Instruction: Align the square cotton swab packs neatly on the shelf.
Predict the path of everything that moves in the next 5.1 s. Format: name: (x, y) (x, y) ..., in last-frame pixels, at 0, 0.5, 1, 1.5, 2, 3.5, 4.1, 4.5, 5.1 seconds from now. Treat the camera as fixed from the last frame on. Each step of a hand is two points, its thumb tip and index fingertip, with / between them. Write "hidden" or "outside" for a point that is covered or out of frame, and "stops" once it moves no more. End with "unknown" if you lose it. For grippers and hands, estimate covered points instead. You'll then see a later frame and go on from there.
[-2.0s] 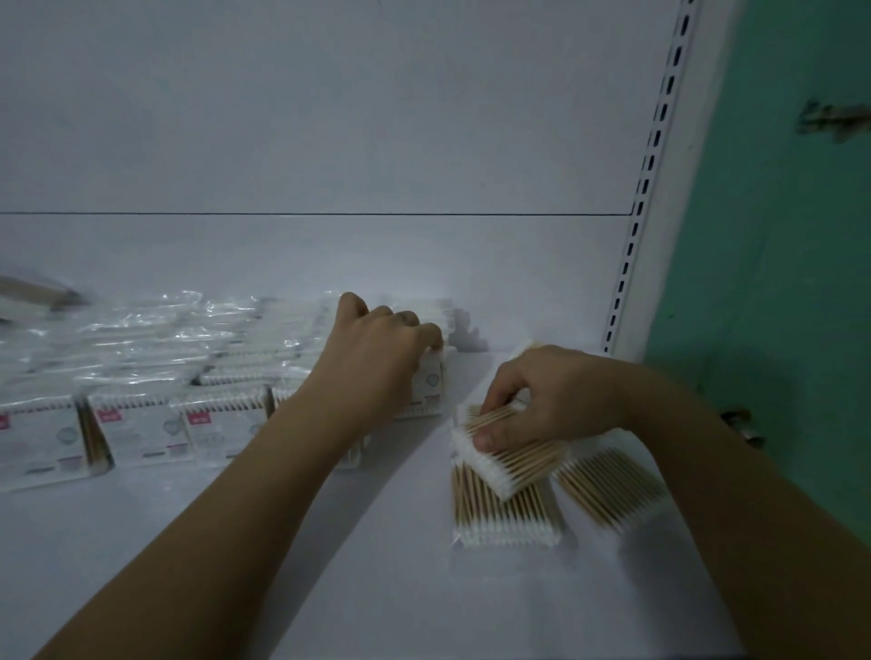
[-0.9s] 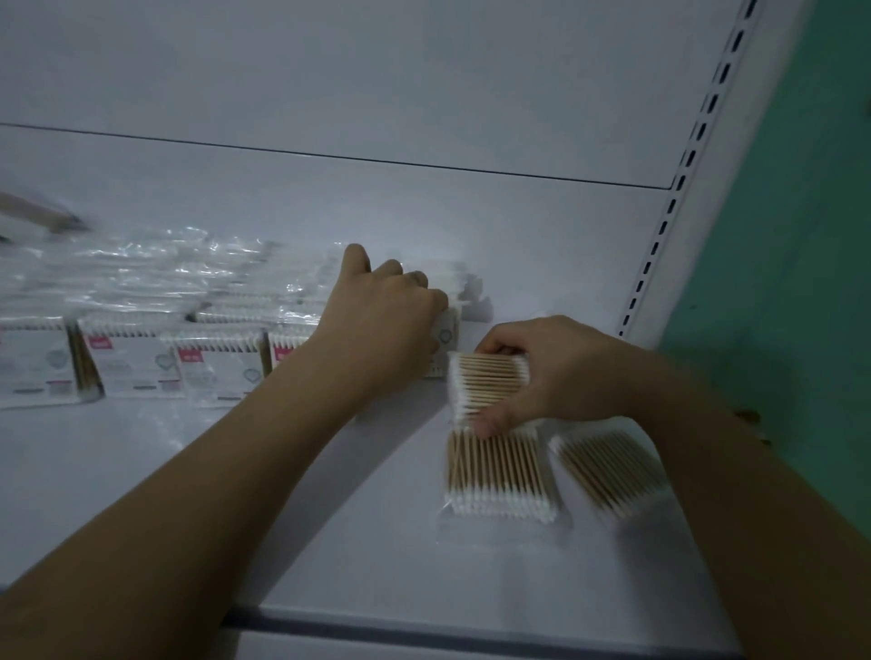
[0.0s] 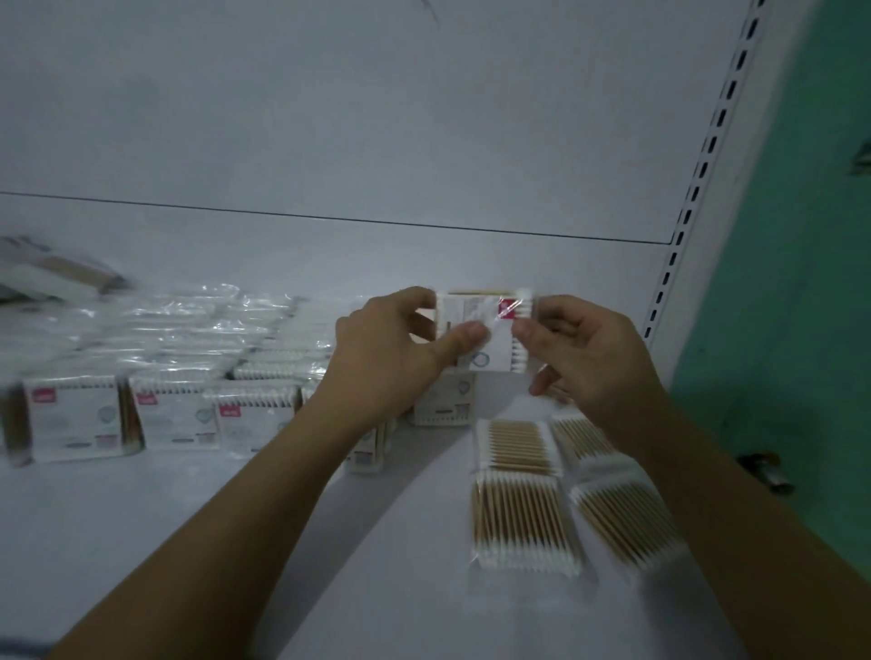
square cotton swab pack: (483, 331) (470, 387) (444, 406) (447, 410) (445, 410) (445, 410) hidden hidden hidden
square cotton swab pack: (517, 446) (517, 446) (517, 446) (519, 444) (529, 434) (466, 391) (436, 429) (461, 437) (461, 437)
square cotton swab pack: (524, 521) (524, 521) (524, 521) (524, 521) (524, 521) (524, 521) (524, 521) (524, 521) (549, 385)
left hand: (493, 320)/(460, 307) (473, 336)/(489, 300) (460, 366)/(463, 352) (453, 366)/(451, 362) (462, 390)/(467, 333) (480, 377)/(483, 340) (450, 378)/(454, 363) (481, 398)/(479, 361) (545, 455)/(549, 336)
right hand: (517, 328)/(509, 316) (488, 354)/(486, 322) (484, 442)/(483, 381) (495, 461)/(486, 397) (509, 444)/(497, 385) (486, 385)/(484, 328) (476, 414)/(486, 381) (511, 545)/(473, 458) (536, 348)/(527, 361)

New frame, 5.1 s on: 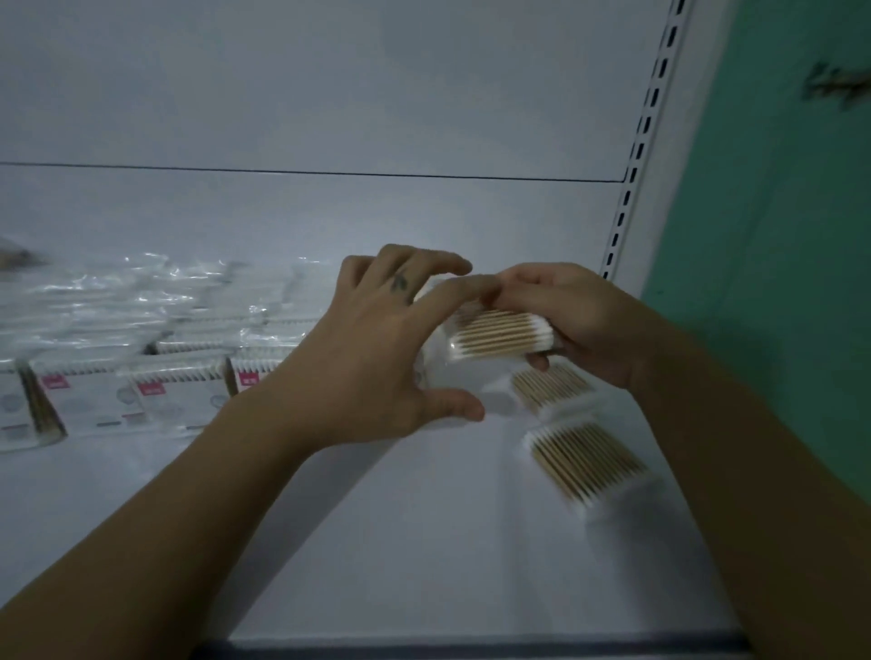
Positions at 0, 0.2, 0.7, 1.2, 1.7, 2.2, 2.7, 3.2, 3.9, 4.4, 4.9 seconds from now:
square cotton swab pack: (499, 333) (471, 303) (448, 266) (417, 321) (387, 399) (387, 396) (391, 407) stops
square cotton swab pack: (508, 332) (508, 332) (508, 332) (508, 332) (508, 332) (508, 332) (508, 332) (523, 331) (519, 276) (484, 252) (488, 212)
left hand: (491, 404)/(494, 280) (466, 316)/(455, 273) (423, 270)/(391, 208) (411, 299)/(417, 277) (387, 377)/(371, 355) (396, 398)/(374, 343) (444, 343)/(436, 305) (522, 287)/(504, 258) (486, 269)/(475, 203) (460, 246)/(460, 223) (465, 238)/(437, 237)
right hand: (483, 295)/(477, 310) (474, 249)/(456, 299) (480, 265)/(475, 251) (420, 337)/(429, 300) (379, 388)/(387, 354) (410, 368)/(395, 314) (498, 332)/(479, 296) (532, 320)/(536, 298) (533, 267)/(522, 269) (502, 256)/(495, 246) (514, 215)/(539, 189)

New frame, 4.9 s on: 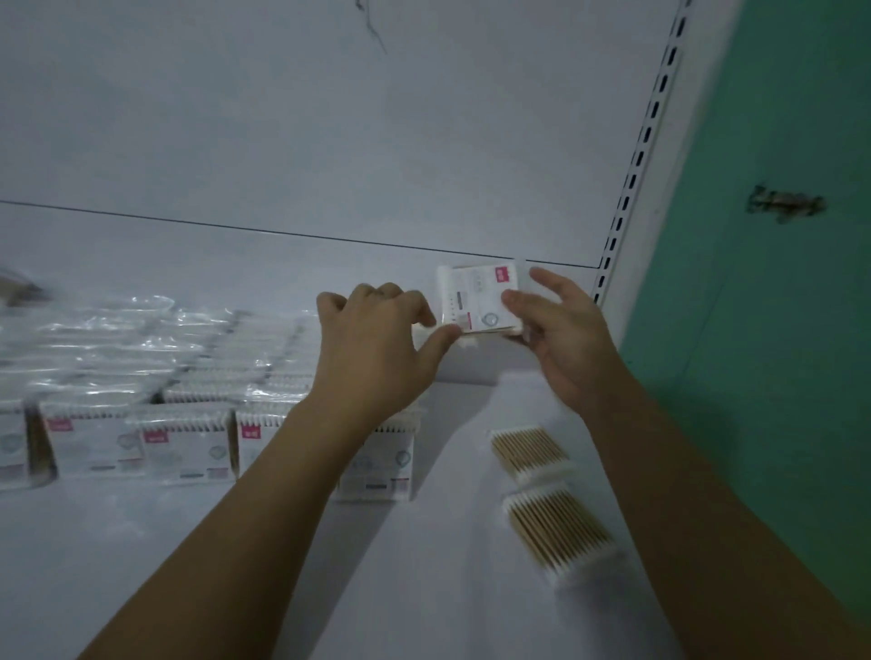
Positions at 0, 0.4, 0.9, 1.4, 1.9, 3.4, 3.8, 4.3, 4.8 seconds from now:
square cotton swab pack: (479, 298) (464, 365) (442, 361) (475, 353) (475, 353) hidden hidden hidden hidden
square cotton swab pack: (531, 453) (531, 453) (531, 453) (531, 453) (517, 447) (446, 371) (448, 368) (441, 375) (441, 375)
square cotton swab pack: (559, 531) (559, 531) (559, 531) (559, 531) (559, 531) (559, 531) (559, 531) (551, 529) (563, 445)
left hand: (458, 317)/(432, 312) (435, 349)/(422, 319) (447, 358)/(423, 342) (514, 411)/(506, 375) (523, 431)/(518, 397) (435, 362)/(436, 346) (436, 356)/(438, 351) (553, 507)/(562, 459) (557, 421)/(545, 431)
right hand: (501, 298)/(524, 275) (468, 345)/(456, 329) (442, 333)/(432, 326) (486, 401)/(485, 359) (503, 470)/(509, 434) (448, 345)/(446, 332) (443, 353)/(448, 328) (542, 512)/(544, 465) (581, 423)/(572, 425)

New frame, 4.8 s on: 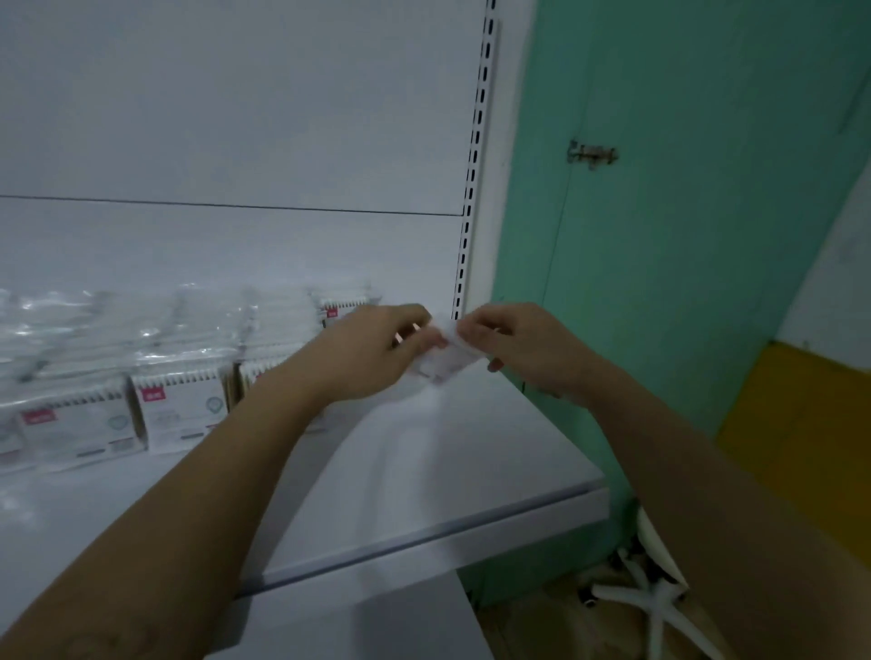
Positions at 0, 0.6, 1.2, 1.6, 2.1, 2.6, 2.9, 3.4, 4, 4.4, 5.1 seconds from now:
square cotton swab pack: (446, 350) (371, 320) (349, 329) (342, 331) (342, 331) (342, 331) (342, 331) (342, 331) (342, 331) (342, 331) hidden
square cotton swab pack: hidden hidden hidden hidden outside outside outside outside outside (257, 231) (345, 340)
left hand: (439, 332)/(432, 344) (310, 300)/(304, 276) (323, 304)/(319, 286) (312, 295)/(306, 274) (8, 323)/outside outside outside outside outside (214, 234)/(202, 202) (332, 339)/(306, 343)
right hand: (457, 330)/(451, 335) (380, 310)/(382, 286) (357, 334)/(366, 304) (326, 297)/(339, 247) (84, 314)/(69, 220) outside outside outside outside (270, 215)/(251, 186) (350, 327)/(344, 308)

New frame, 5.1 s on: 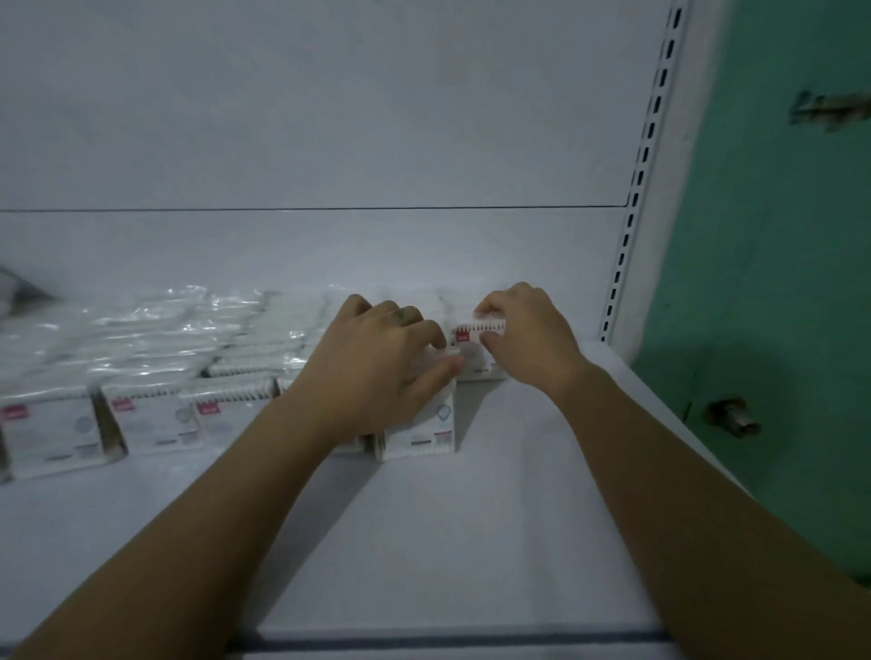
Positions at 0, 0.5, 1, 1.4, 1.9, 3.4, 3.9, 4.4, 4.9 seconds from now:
square cotton swab pack: outside outside outside outside outside (428, 234) (480, 356) (480, 366) (469, 377)
left hand: (464, 355)/(436, 353) (464, 386)/(441, 333) (224, 302)/(213, 267) outside outside (351, 301)/(354, 245) (445, 417)/(433, 362) (433, 434)/(424, 371) (414, 391)/(398, 315)
right hand: (482, 334)/(477, 313) (462, 335)/(469, 277) (258, 286)/(230, 209) outside outside (432, 216)/(429, 178) (477, 345)/(477, 317) (486, 340)/(477, 318) (465, 321)/(464, 248)

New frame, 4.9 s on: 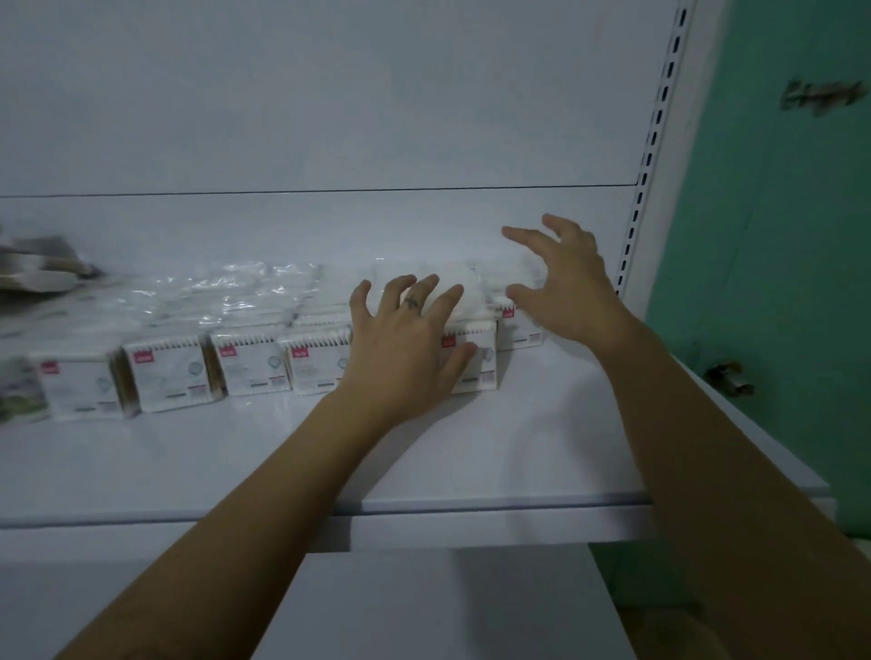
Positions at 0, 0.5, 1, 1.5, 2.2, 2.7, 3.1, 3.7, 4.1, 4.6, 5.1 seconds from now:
square cotton swab pack: hidden hidden hidden hidden hidden outside outside outside outside (358, 226) (547, 302)
left hand: (476, 335)/(456, 277) (468, 335)/(462, 284) (502, 342)/(496, 293) (503, 344)/(493, 299) (429, 291)/(420, 256) (115, 271)/(109, 235) outside outside outside (347, 274)/(317, 178) (502, 376)/(504, 320)
right hand: (509, 283)/(507, 223) (521, 333)/(509, 296) (524, 301)/(517, 292) (518, 293)/(509, 282) (463, 274)/(452, 213) (140, 282)/(128, 217) outside outside outside (387, 222)/(389, 190) (557, 293)/(547, 271)

